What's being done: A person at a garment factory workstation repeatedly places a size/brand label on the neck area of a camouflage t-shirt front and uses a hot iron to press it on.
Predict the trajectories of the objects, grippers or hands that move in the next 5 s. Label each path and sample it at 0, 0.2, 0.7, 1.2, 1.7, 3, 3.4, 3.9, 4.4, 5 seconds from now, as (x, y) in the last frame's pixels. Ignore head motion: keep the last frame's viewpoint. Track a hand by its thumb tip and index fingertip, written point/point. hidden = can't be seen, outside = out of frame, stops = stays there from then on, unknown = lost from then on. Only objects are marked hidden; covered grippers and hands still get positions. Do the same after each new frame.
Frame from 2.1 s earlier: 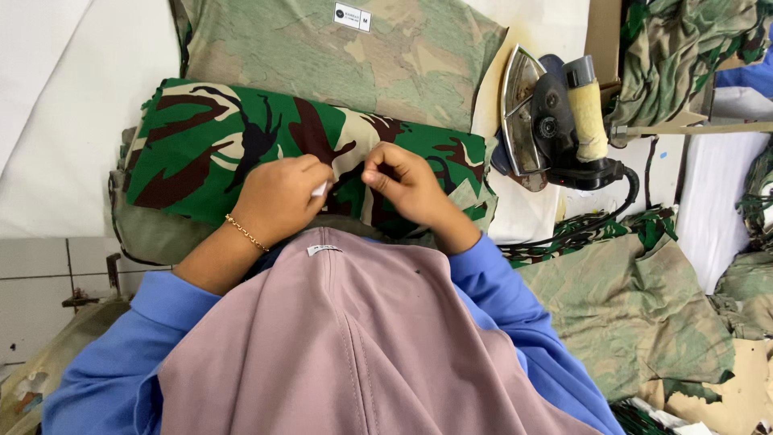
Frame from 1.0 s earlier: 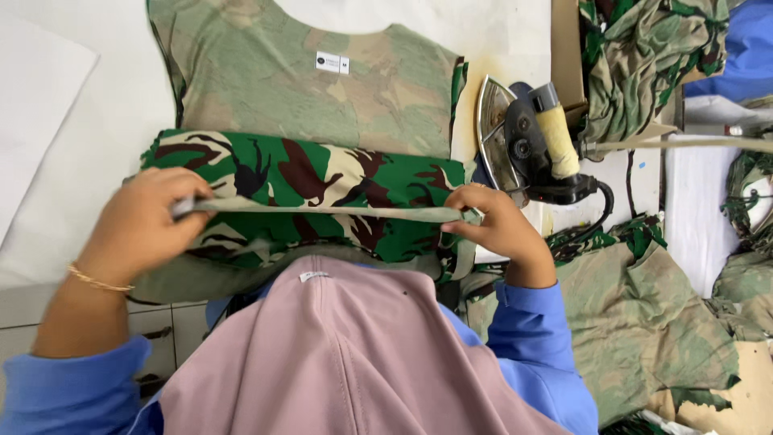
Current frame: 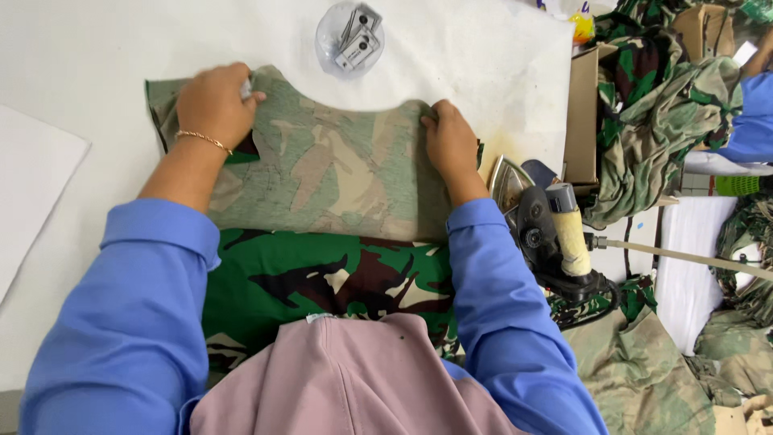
small stack of white labels: (246, 89) (258, 94) (301, 224) (319, 197) (325, 208) (344, 224) (323, 218) (293, 209) (335, 240) (307, 181)
left hand: (262, 91)/(240, 96) (276, 93)/(259, 84) (307, 229)/(308, 231) (321, 214)/(320, 195) (329, 218)/(328, 212) (341, 232)/(349, 232) (238, 126)/(242, 117) (280, 207)/(290, 212) (334, 196)/(357, 206) (318, 151)/(325, 172)
right hand: (429, 119)/(435, 116) (425, 141)/(417, 140) (430, 234)/(429, 235) (450, 162)/(455, 164) (455, 162)/(458, 156) (404, 223)/(397, 228) (375, 195)/(395, 142) (376, 197)/(396, 142) (334, 248)/(340, 228) (384, 178)/(389, 170)

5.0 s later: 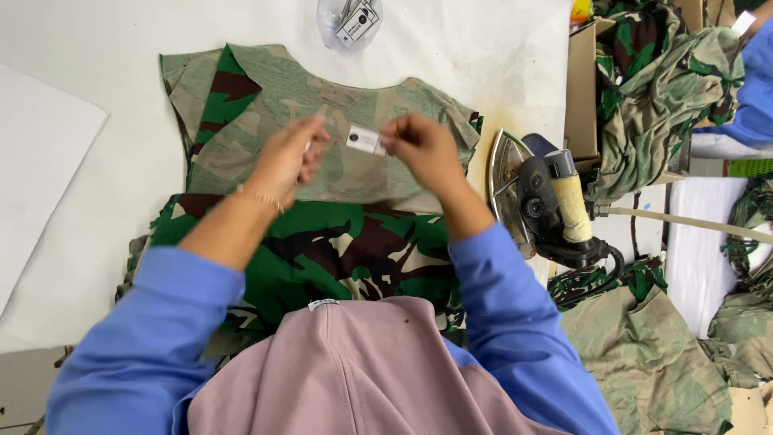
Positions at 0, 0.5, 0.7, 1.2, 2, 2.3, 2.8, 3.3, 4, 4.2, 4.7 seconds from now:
steam iron with cream-wrapped handle: (542, 203) (542, 203) (542, 203) (542, 203) (542, 203) (518, 203) (362, 122) (535, 183) (545, 190) stops
small stack of white labels: (308, 146) (325, 121) (324, 121) (323, 121) (205, 190) (233, 237) (234, 238) (236, 236) (298, 256) (287, 316) (217, 339)
white size label: (366, 141) (348, 126) stops
camouflage t-shirt panel: (326, 251) (326, 251) (326, 251) (326, 251) (326, 251) (326, 251) (326, 251) (326, 251) (326, 251) (326, 251) (297, 246)
left hand: (318, 117)/(325, 139) (339, 137)/(334, 113) (333, 135)/(332, 111) (331, 136)/(332, 113) (236, 182)/(235, 161) (246, 223)/(244, 209) (242, 223)/(238, 212) (243, 223)/(242, 214) (285, 249)/(292, 226) (294, 313)/(293, 287) (232, 343)/(229, 335)
right hand: (381, 143)/(386, 135) (360, 130)/(361, 118) (362, 124)/(362, 114) (362, 137)/(363, 114) (544, 161)/(586, 137) (504, 177)/(537, 159) (317, 86)/(357, 64) (527, 136)/(555, 141) (366, 274)/(375, 228) (367, 278)/(373, 233) (269, 300)/(283, 293)

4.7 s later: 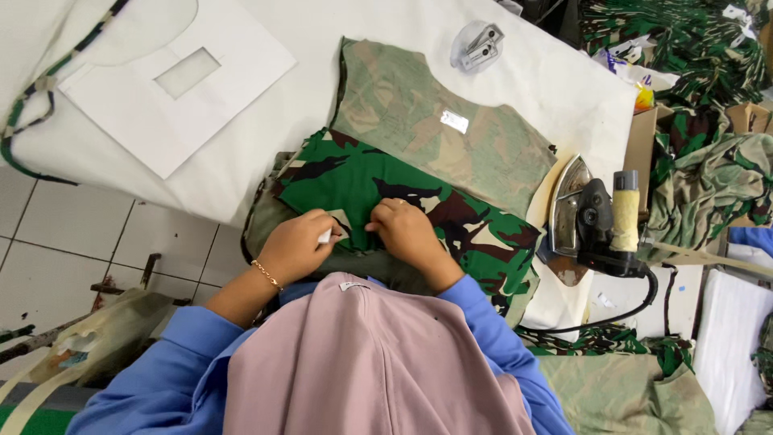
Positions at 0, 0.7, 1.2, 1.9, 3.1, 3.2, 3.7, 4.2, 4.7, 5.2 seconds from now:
small stack of white labels: (325, 236) (367, 174) (374, 115) (381, 61) (368, 97) (366, 47) (423, 117) (419, 136) (413, 163) (419, 182)
camouflage t-shirt panel: (393, 196) (409, 194) (452, 146) (436, 136) (434, 118) (440, 127) stops
left hand: (335, 242)/(333, 236) (360, 167)/(365, 167) (398, 76)/(401, 79) (388, 67)/(380, 67) (370, 92)/(371, 92) (367, 39)/(363, 35) (433, 121)/(442, 105) (441, 103)/(441, 98) (417, 123)/(448, 138) (432, 145)/(459, 156)
right hand: (365, 226)/(377, 223) (460, 244)/(458, 224) (537, 163)/(543, 163) (520, 127)/(521, 124) (446, 147)/(450, 112) (447, 146)/(452, 112) (488, 146)/(501, 119) (484, 125)/(492, 97) (415, 163)/(422, 148) (419, 180)/(433, 172)

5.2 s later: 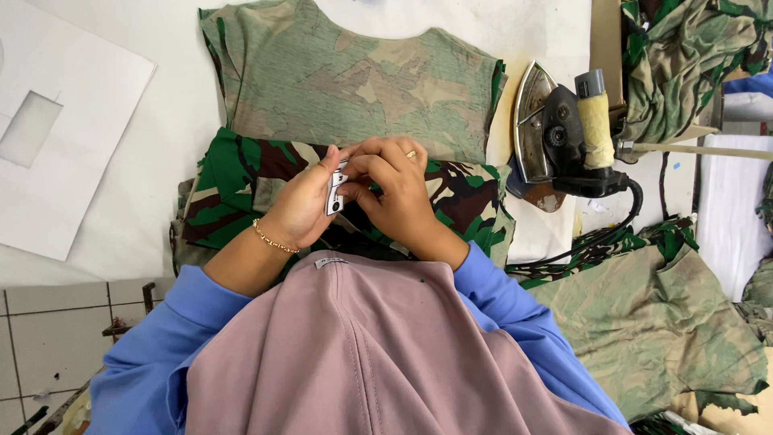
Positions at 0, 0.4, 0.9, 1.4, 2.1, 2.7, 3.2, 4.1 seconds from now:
steam iron with cream-wrapped handle: (565, 133) (565, 133) (565, 133) (565, 133) (565, 133) (554, 134) (380, 57) (569, 141)
small stack of white labels: (335, 190) (337, 188) (306, 111) (349, 68) (352, 69) (187, 145) hidden hidden
white size label: hidden hidden (399, 115) (376, 68) stops
left hand: (333, 143)/(375, 139) (325, 142)/(376, 142) (337, 120)/(334, 112) (361, 86)/(358, 54) (358, 81)/(359, 58) (217, 133)/(212, 119) (254, 144)/(254, 129) (292, 214)/(285, 196)
right hand: (334, 188)/(346, 173) (343, 189)/(351, 196) (414, 116)/(418, 112) (382, 80)/(389, 61) (381, 78)/(387, 61) (550, 98)/(573, 98) (346, 25)/outside (576, 99)/(616, 84)

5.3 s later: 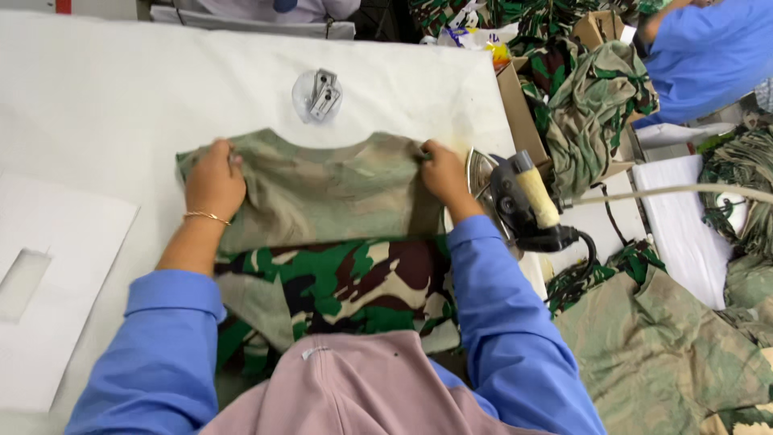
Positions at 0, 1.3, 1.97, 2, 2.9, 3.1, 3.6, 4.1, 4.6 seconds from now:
small stack of white labels: hidden hidden (271, 213) (263, 211) (330, 213) (315, 216) (266, 224) (289, 286) (289, 251)
camouflage t-shirt panel: (332, 196) (323, 193) (331, 191) (331, 192) (332, 188) (328, 192) (313, 194) stops
left hand: (237, 158)/(232, 153) (274, 151)/(258, 148) (270, 218)/(273, 207) (260, 219)/(265, 207) (335, 225)/(339, 211) (304, 193)/(305, 180) (259, 207)/(292, 192) (276, 257)/(307, 242) (277, 228)/(306, 218)
right hand: (429, 161)/(421, 149) (389, 148)/(397, 134) (397, 204)/(394, 198) (402, 210)/(399, 202) (383, 185)/(395, 168) (362, 196)/(368, 162) (355, 189)/(347, 179) (297, 279)/(294, 279) (333, 227)/(330, 224)

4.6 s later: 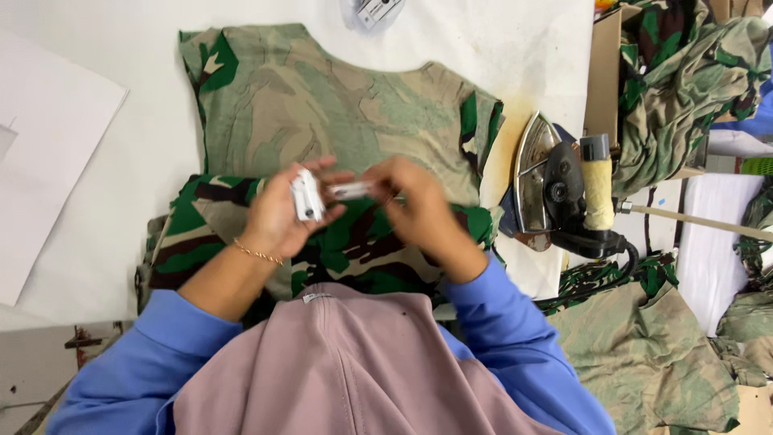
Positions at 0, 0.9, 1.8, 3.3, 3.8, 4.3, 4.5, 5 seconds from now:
steam iron with cream-wrapped handle: (568, 187) (568, 187) (568, 187) (480, 144) (561, 185) (568, 184) stops
small stack of white labels: (307, 196) (345, 103) (322, 102) hidden (267, 251) (167, 242) (149, 163) (239, 40)
white size label: (350, 190) (369, 104) (373, 104) (373, 104) (373, 104) (373, 104) (373, 104) hidden
camouflage t-shirt panel: (338, 245) (338, 245) (338, 245) (338, 245) (338, 245) (331, 219) (340, 183) (347, 126)
left hand: (297, 165)/(333, 160) (350, 115)/(352, 94) (339, 108)/(338, 85) (174, 213)/(197, 202) (258, 253)/(287, 231) (179, 233)/(186, 222) (171, 149)/(167, 146) (270, 54)/(257, 54)
right hand: (367, 186)/(366, 183) (379, 118)/(384, 99) (414, 123)/(423, 103) (464, 101)/(489, 105) (527, 154)/(548, 126) (420, 280)/(407, 263) (503, 227)/(499, 223) (473, 82)/(476, 81)

